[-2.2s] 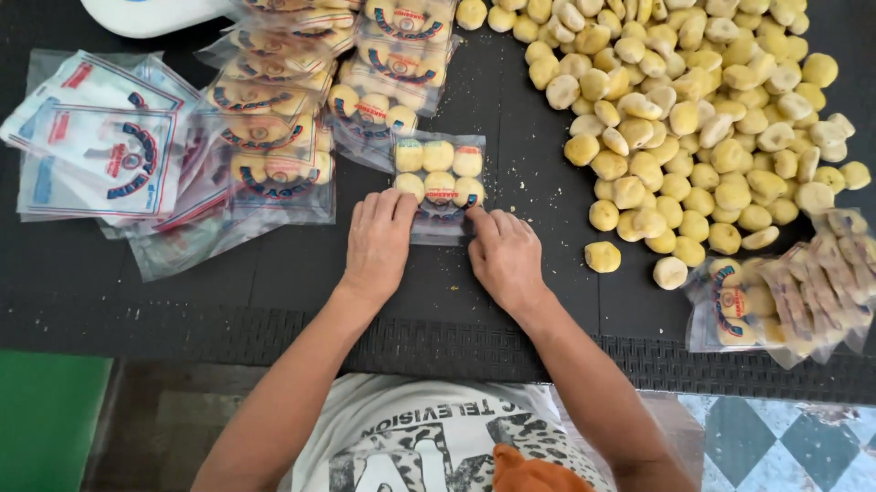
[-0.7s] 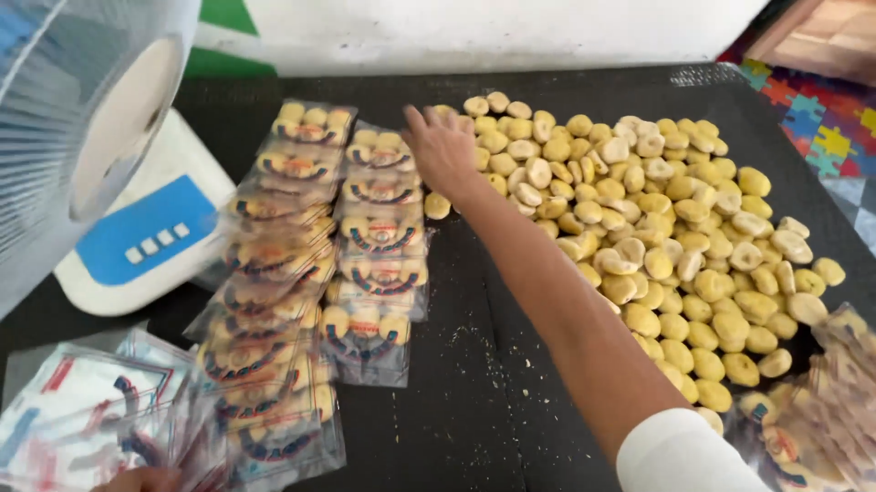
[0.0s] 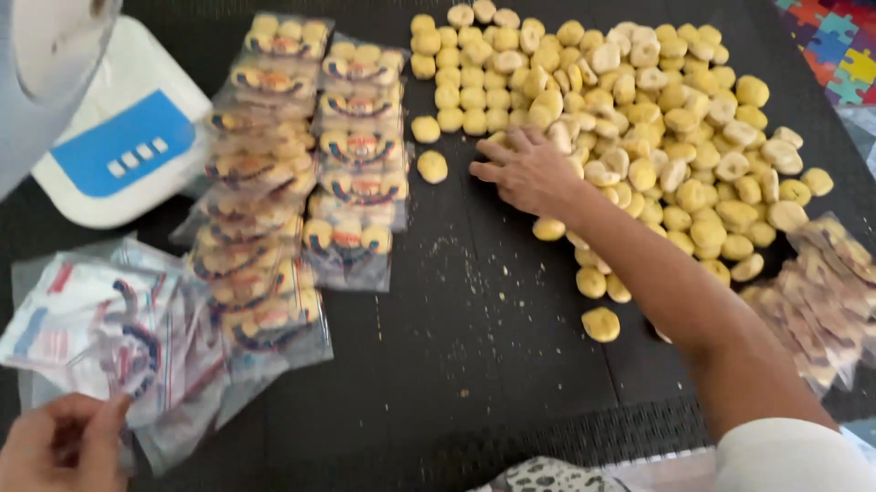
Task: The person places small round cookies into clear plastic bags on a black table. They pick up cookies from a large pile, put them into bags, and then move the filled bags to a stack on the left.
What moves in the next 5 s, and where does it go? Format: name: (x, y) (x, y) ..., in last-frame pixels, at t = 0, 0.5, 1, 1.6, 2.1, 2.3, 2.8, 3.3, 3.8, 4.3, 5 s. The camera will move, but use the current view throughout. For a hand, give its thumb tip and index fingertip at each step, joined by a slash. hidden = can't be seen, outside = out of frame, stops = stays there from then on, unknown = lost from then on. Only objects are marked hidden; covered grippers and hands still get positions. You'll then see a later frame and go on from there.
clear printed cookie bag: (120, 358) (454, 358) (490, 411) (422, 297) (428, 294) (439, 298) (441, 296) (444, 298) (440, 305) (435, 301) (429, 299)
round yellow cookie: hidden (537, 266) (537, 266) (489, 227) (522, 363) hidden hidden hidden hidden hidden hidden
round yellow cookie: (600, 324) (600, 324) (600, 324) (600, 324) (600, 324) (600, 324) (533, 307) hidden hidden hidden hidden
round yellow cookie: (591, 282) (591, 282) (591, 282) (591, 282) (591, 282) (591, 282) (591, 282) (591, 282) (572, 273) (504, 330) hidden
left hand: (125, 398)/(111, 419) (465, 325)/(455, 342) (509, 361)/(480, 367) (472, 320)/(466, 315) (470, 330)/(459, 300) (478, 332)/(472, 298) (475, 327)/(472, 291) (497, 332)/(484, 297) (485, 333)/(487, 309) (483, 336)/(485, 306) (471, 337)/(476, 307)
right hand: (493, 191)/(467, 166) (484, 309)/(469, 300) (501, 333)/(497, 341) (482, 226)/(475, 202) (499, 341)/(504, 319) (479, 345)/(475, 330) (540, 309)/(550, 291) (591, 304)/(596, 286) (567, 287)/(577, 267) (500, 351)/(513, 326) (484, 326)/(480, 315)

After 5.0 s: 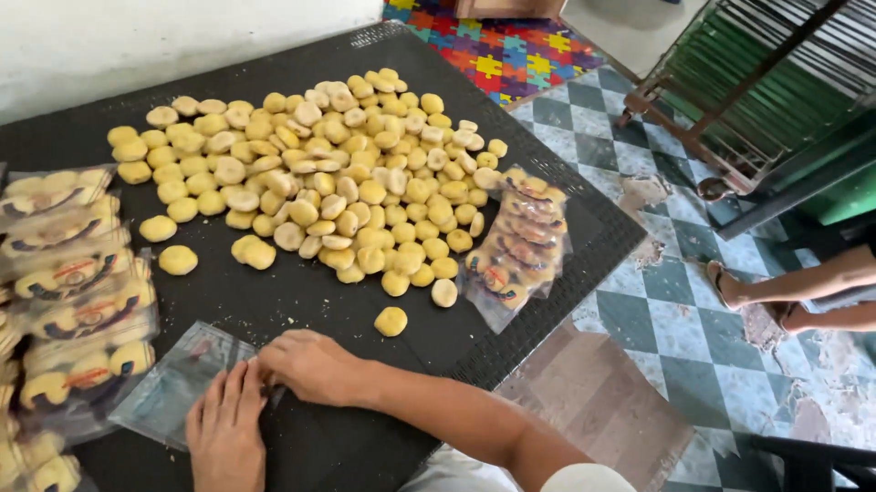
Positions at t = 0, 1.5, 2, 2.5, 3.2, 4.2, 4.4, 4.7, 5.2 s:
clear printed cookie bag: (192, 385) (233, 390) (226, 390) (216, 397) (226, 390) (229, 393) (228, 392) (227, 399) (229, 392)
round yellow cookie: (253, 251) (253, 251) (253, 251) (253, 251) (321, 381) hidden hidden hidden hidden
round yellow cookie: hidden hidden hidden hidden (351, 319) (292, 406) (288, 407) (272, 412) hidden
left hand: (259, 397)/(253, 367) (239, 411)/(206, 371) (216, 406)/(213, 392) (228, 431)/(226, 396) (278, 405)/(264, 372) (272, 409)/(251, 376) (274, 407)/(257, 377) (277, 415)/(265, 386) (296, 402)/(280, 380)
right hand: (274, 380)/(266, 372) (305, 396)/(271, 383) (286, 397)/(255, 382) (241, 328)/(248, 302) (320, 395)/(311, 371) (301, 430)/(303, 396) (303, 417)/(306, 401) (348, 375)/(329, 370) (393, 301)/(377, 279)

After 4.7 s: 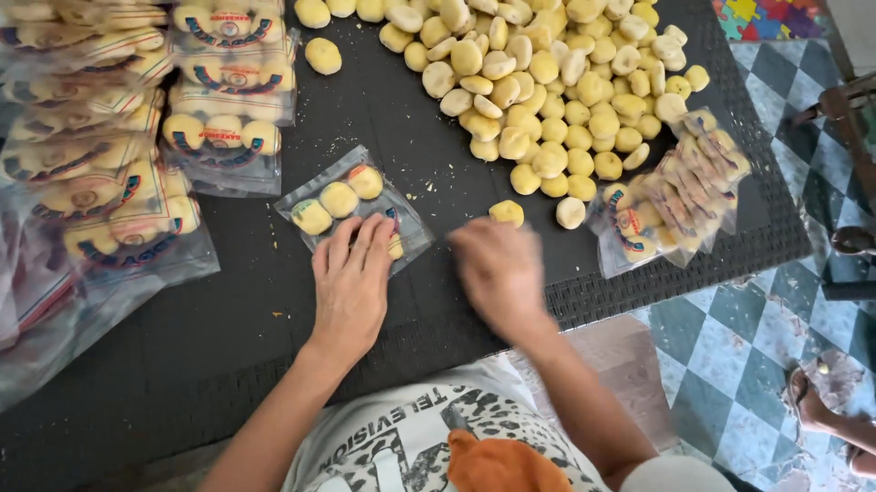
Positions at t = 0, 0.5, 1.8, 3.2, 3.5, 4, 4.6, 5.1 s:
clear printed cookie bag: (353, 215) (352, 209) (345, 201) (345, 200) (345, 197) (345, 193) (355, 177) (367, 180)
round yellow cookie: (526, 179) (524, 178) (413, 240) (387, 203) (379, 206) (380, 199) (393, 185) (387, 195)
left hand: (391, 252)/(391, 219) (410, 248)/(405, 220) (389, 243)/(395, 216) (337, 253)/(322, 209) (311, 238)/(312, 230) (318, 237)/(323, 229) (382, 195)/(384, 177) (324, 219)/(325, 214)
right hand: (464, 247)/(450, 233) (522, 195)/(518, 164) (403, 271)/(418, 226) (389, 250)/(395, 232) (383, 233)/(387, 232) (395, 229)/(389, 218) (400, 236)/(400, 233) (403, 241)/(391, 224)

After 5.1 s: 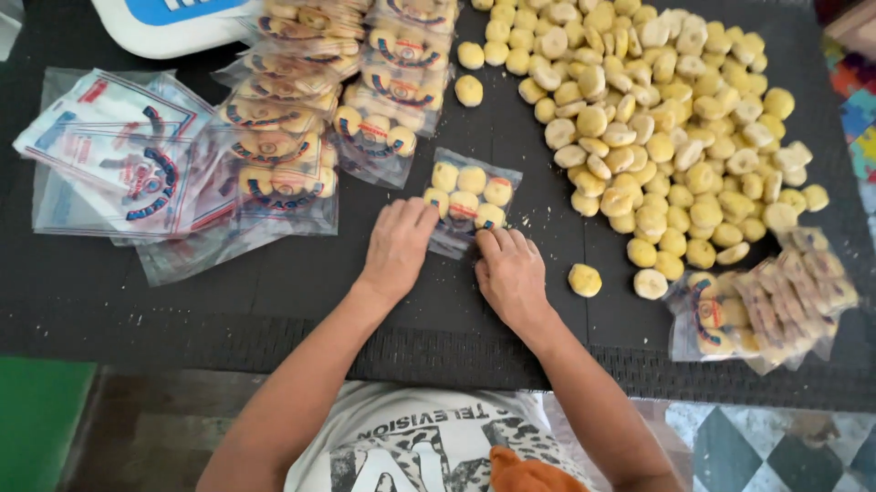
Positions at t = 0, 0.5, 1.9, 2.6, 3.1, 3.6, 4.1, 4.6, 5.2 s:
clear printed cookie bag: (467, 202) (462, 196) (414, 6) (394, 39) (404, 49) stops
row of filled cookie bags: (397, 82) (397, 82) (397, 82) (378, 117) (383, 131) stops
clear printed plastic bag: hidden hidden hidden hidden hidden hidden (138, 166) (156, 166) (418, 211)
left hand: (430, 220)/(433, 216) (424, 209)/(433, 210) (394, 186)/(399, 152) (398, 178)/(396, 152) (350, 151)/(337, 109) (311, 153)/(295, 128) (196, 195)/(137, 171) (175, 213)/(172, 210) (465, 233)/(451, 231)
right hand: (486, 261)/(482, 243) (455, 218)/(447, 213) outside (371, 1)/outside (458, 78)/(459, 66) (410, 47)/(405, 45) (470, 217)/(460, 210) (464, 227)/(456, 220) (473, 221)/(457, 211)

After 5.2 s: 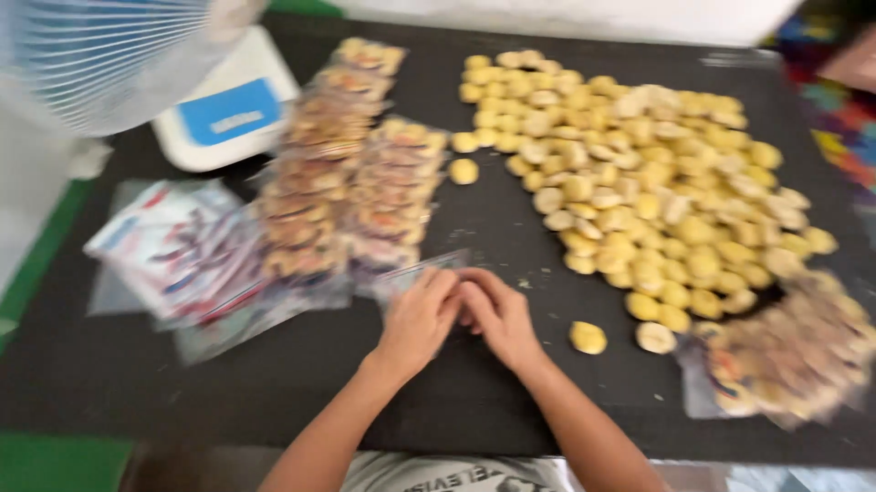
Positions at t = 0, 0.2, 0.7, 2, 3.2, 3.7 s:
clear printed plastic bag: (418, 280) (444, 326) (461, 242) (463, 261) (462, 254) (463, 253)
round yellow cookie: hidden (588, 259) (588, 259) (588, 259) (510, 290) hidden
left hand: (462, 296)/(450, 296) (467, 305)/(455, 306) (475, 267)/(478, 251) (483, 314)/(493, 281) (492, 291)/(495, 268) (495, 295)/(496, 265)
right hand: (467, 285)/(454, 277) (471, 283)/(463, 290) (494, 289)/(492, 276) (505, 301)/(502, 295) (506, 310)/(515, 287) (569, 233)/(587, 217)

